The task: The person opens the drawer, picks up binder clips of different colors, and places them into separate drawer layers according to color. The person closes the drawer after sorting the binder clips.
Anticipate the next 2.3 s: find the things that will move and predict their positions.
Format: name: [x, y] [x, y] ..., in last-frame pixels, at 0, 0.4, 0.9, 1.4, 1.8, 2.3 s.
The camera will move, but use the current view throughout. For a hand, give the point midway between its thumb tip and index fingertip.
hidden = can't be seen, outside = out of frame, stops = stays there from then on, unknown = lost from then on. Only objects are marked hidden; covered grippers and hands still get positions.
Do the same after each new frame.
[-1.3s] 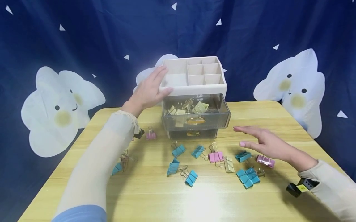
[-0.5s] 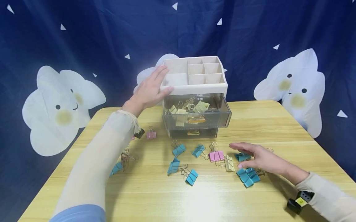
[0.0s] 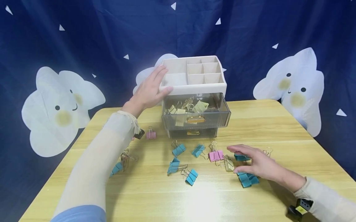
yellow binder clip: [229, 163] [229, 163] [229, 162] [230, 152] [236, 139] [234, 122]
right hand: [230, 160] [227, 163] [227, 161] [231, 152] [238, 140] [238, 124]

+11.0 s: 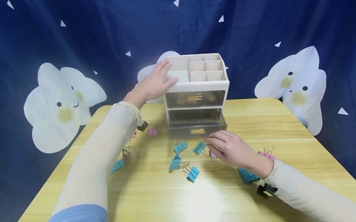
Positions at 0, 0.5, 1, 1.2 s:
pink binder clip: [215, 154] [217, 153] [230, 155] [232, 155]
right hand: [206, 145] [215, 155] [225, 156] [228, 157]

